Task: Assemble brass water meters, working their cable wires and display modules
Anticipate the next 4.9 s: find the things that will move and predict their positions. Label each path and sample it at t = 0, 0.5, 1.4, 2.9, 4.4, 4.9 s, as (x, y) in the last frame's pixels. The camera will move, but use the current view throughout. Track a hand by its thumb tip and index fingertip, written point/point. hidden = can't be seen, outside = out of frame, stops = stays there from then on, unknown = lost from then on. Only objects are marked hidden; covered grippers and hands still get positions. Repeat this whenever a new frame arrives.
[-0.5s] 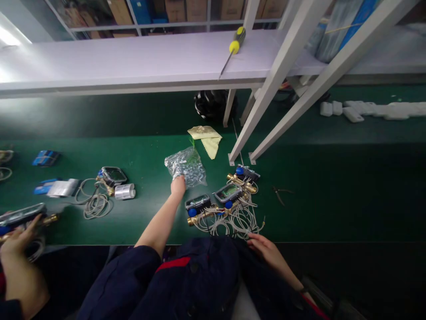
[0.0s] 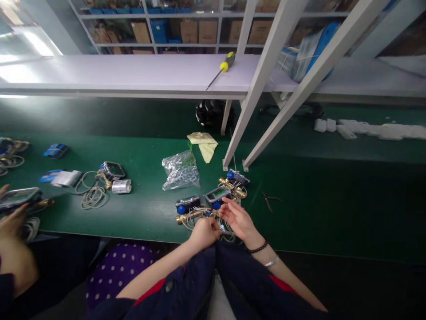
brass water meter with display and grey cable: (218, 198) (218, 198) (223, 215) (221, 213) stops
left hand: (219, 233)/(218, 233) (226, 223)/(228, 218) (207, 216)/(210, 202) (204, 223)/(207, 217) (216, 219)/(213, 221) unknown
right hand: (227, 204)/(223, 200) (257, 209)/(252, 200) (236, 204)/(231, 205) (235, 201)/(230, 201) (221, 206)/(216, 207) unknown

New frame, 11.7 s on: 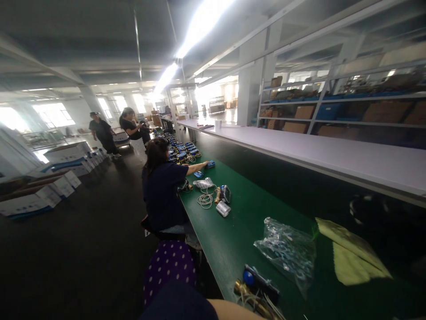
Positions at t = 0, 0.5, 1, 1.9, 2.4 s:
clear plastic bag of small parts: (288, 252) (288, 252) (288, 252) (290, 241) (292, 241)

